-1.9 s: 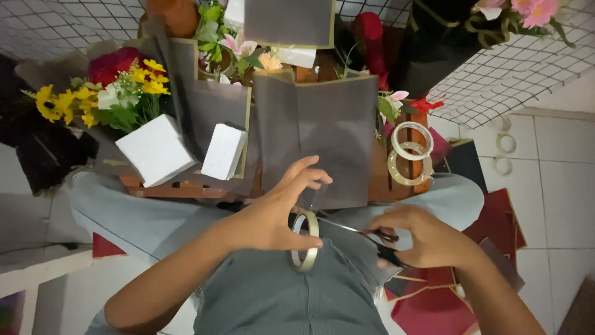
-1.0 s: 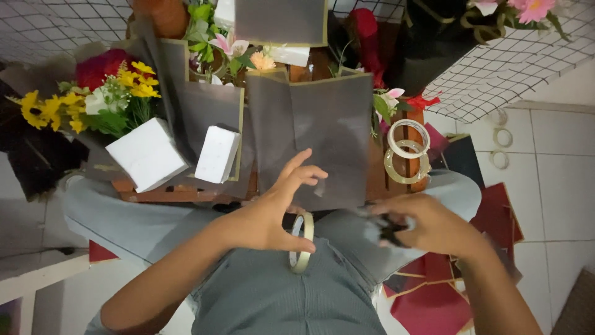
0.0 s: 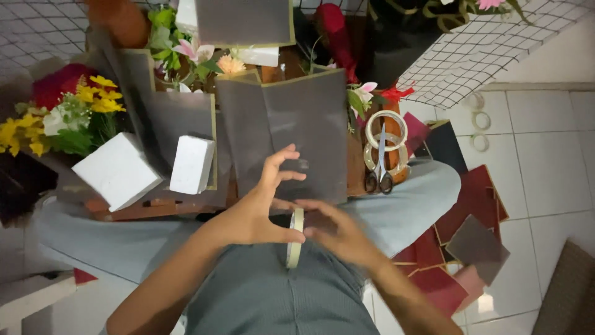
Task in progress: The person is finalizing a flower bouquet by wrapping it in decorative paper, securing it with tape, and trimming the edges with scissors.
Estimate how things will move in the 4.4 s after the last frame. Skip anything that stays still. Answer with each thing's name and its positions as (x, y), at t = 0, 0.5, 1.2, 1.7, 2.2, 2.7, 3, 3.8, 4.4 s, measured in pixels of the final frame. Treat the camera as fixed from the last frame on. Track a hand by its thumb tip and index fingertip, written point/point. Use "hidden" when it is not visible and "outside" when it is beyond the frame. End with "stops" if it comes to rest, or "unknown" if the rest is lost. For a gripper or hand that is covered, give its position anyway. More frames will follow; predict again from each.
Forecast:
clear tape roll: (295, 237) (369, 148) (380, 138) stops
small piece of clear tape: (302, 165) (292, 145) (302, 171) hidden hidden hidden hidden hidden (290, 154)
left hand: (310, 239)/(299, 157) (298, 190)/(284, 139) (294, 202)/(298, 159) (278, 189)/(266, 148) (292, 218)/(279, 165) (295, 211)/(282, 163) (292, 210)/(281, 164) (294, 192)/(282, 160) (283, 179)/(283, 160)
right hand: (302, 230)/(302, 203) (392, 148)/(394, 151) (301, 159)/(294, 153) (296, 178)/(296, 182) (286, 175)/(290, 144) (286, 173)/(293, 141) (286, 173)/(294, 141) (304, 148)/(309, 137) (286, 149)/(288, 142)

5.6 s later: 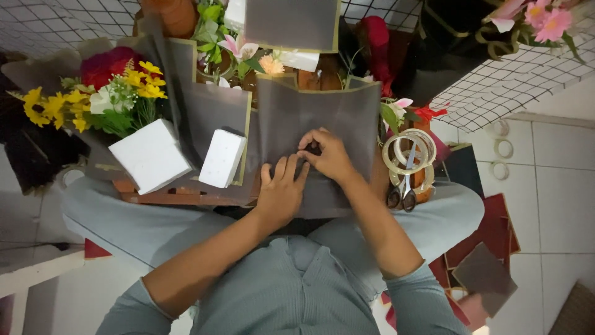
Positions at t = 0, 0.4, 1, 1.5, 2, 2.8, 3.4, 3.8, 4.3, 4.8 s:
folded grey gold-edged wrapping paper: (316, 149) (316, 149) (315, 145) (316, 148) (315, 149) (315, 147) (317, 151) (319, 151) (386, 130) (321, 145)
small piece of clear tape: (301, 154) (300, 154) (302, 143) (299, 148) (299, 149) (300, 147) (301, 151) (301, 151) hidden hidden
left hand: (300, 181)/(307, 163) (298, 181)/(306, 163) (295, 182)/(304, 163) (295, 182)/(305, 166) (294, 182)/(305, 163) (295, 193)/(308, 173) (281, 195)/(286, 171) (289, 191)/(254, 153) (319, 202)/(284, 153) (300, 187)/(278, 165)
right hand: (300, 155)/(303, 147) (300, 155)/(301, 145) (303, 155)/(299, 131) (303, 155)/(305, 148) (306, 155)/(301, 147) (302, 148)/(300, 143) (316, 164)/(307, 154) (293, 226)/(304, 182) (381, 207)/(381, 197) (353, 204)/(353, 198)

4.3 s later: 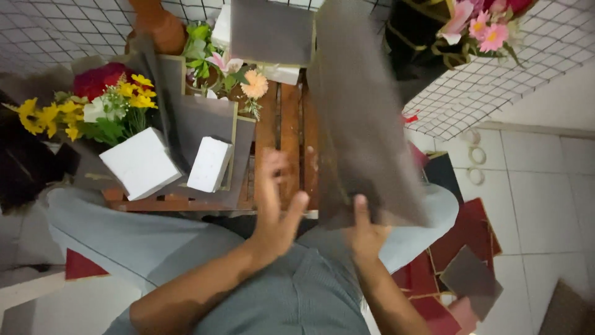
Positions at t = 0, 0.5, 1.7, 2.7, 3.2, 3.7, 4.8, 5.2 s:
folded grey gold-edged wrapping paper: (363, 130) (306, 150) (309, 154) (294, 141) (294, 141) (294, 141) (344, 128) (343, 128)
flower bouquet on white foam base: (113, 122) (113, 122) (113, 122) (99, 106) (180, 117) (314, 162) (309, 163) (309, 165)
left hand: (302, 192)/(269, 150) (288, 189)/(267, 170) (258, 183)/(243, 154) (143, 165)/(128, 168) (211, 188)/(170, 166) (297, 223)/(284, 196) (287, 202)/(250, 181) (289, 206)/(277, 193)
right hand: (362, 201)/(362, 191) (339, 204)/(338, 198) (291, 204)/(298, 173) (158, 154)/(178, 128) (228, 184)/(250, 144) (328, 226)/(340, 211) (325, 210)/(365, 188) (321, 208)/(339, 201)

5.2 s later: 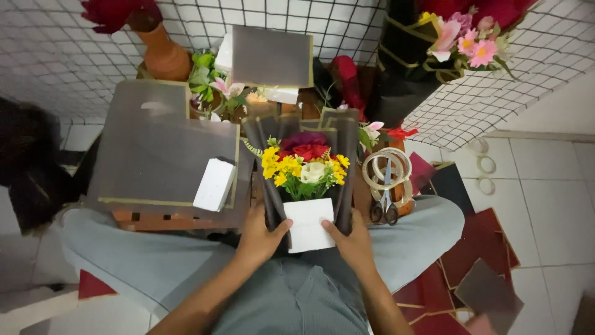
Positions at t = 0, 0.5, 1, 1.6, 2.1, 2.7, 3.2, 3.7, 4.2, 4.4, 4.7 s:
folded grey gold-edged wrapping paper: (338, 140) (350, 139) (396, 74) (414, 59) (415, 60) (379, 79) (347, 123) (347, 125) (348, 124) (348, 121) (345, 126)
flower bouquet on white foam base: (306, 177) (317, 176) (314, 145) (320, 135) (321, 137) (315, 147) (314, 163) (315, 166) (313, 163) (314, 162) (314, 167)
left hand: (287, 218)/(276, 206) (294, 229)/(296, 222) (287, 206)/(283, 205) (289, 186)/(279, 176) (290, 187)/(280, 186) (289, 201)/(283, 199) (286, 211)/(283, 212) (281, 209)/(279, 211) (285, 212)/(282, 209) (291, 203)/(280, 200) (299, 209)/(285, 199)
right hand: (320, 220)/(339, 212) (325, 235)/(337, 208) (324, 213)/(342, 189) (325, 191)/(337, 173) (326, 190)/(341, 169) (328, 207)/(343, 186) (329, 222)/(352, 199) (330, 228)/(342, 212) (328, 224)/(341, 209) (347, 206)/(367, 198) (349, 206)/(343, 207)

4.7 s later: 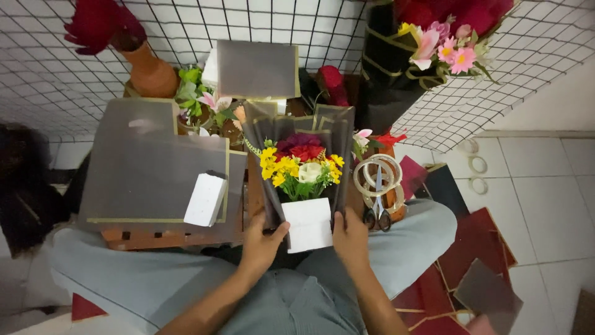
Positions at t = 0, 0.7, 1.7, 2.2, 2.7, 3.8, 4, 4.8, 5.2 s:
folded grey gold-edged wrapping paper: (333, 133) (349, 75) (394, 66) (331, 102) (310, 109) (361, 67) (376, 64) (336, 124) (332, 126)
flower bouquet on white foam base: (303, 176) (297, 156) (302, 161) (295, 156) (298, 155) (289, 162) (297, 160) stops
left hand: (290, 219)/(276, 209) (281, 219)/(279, 208) (277, 201)/(275, 204) (284, 206)/(277, 194) (279, 213)/(286, 196) (280, 209)/(268, 208) (282, 208)/(270, 206) (280, 205)/(266, 199) (273, 208)/(267, 207)
right hand: (340, 213)/(335, 214) (326, 212)/(335, 189) (319, 200)/(326, 181) (326, 202)/(330, 185) (340, 200)/(346, 188) (320, 208)/(338, 183) (325, 206)/(338, 190) (322, 207)/(342, 191) (327, 203)/(321, 217)

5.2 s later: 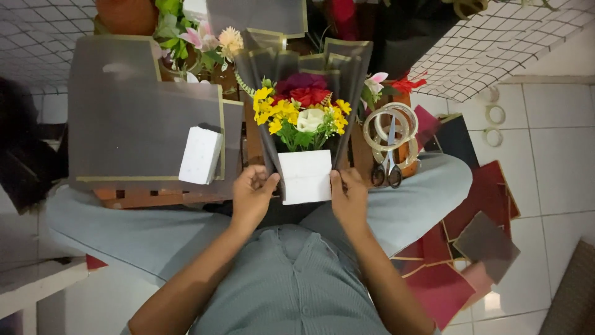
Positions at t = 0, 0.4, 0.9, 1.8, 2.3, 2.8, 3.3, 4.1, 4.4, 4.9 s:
clear tape roll: (387, 129) (387, 129) (387, 129) (388, 130) (385, 118) (316, 182) (299, 172) (295, 173) (293, 182) (272, 186)
left hand: (276, 174)/(270, 173) (278, 175)/(277, 180) (281, 179)/(281, 187) (235, 176)/(235, 179) (262, 169)/(267, 166) (314, 201)/(305, 198) (243, 179)/(263, 189) (275, 185)/(266, 195) (256, 189)/(253, 204) (249, 195)/(243, 213)
right hand: (336, 170)/(329, 185) (336, 169)/(331, 191) (331, 173)/(326, 177) (383, 152)/(387, 137) (382, 142)/(390, 135) (339, 193)/(325, 186) (332, 185)/(313, 188) (295, 185)/(289, 186) (300, 194)/(295, 196) (291, 194)/(297, 202)

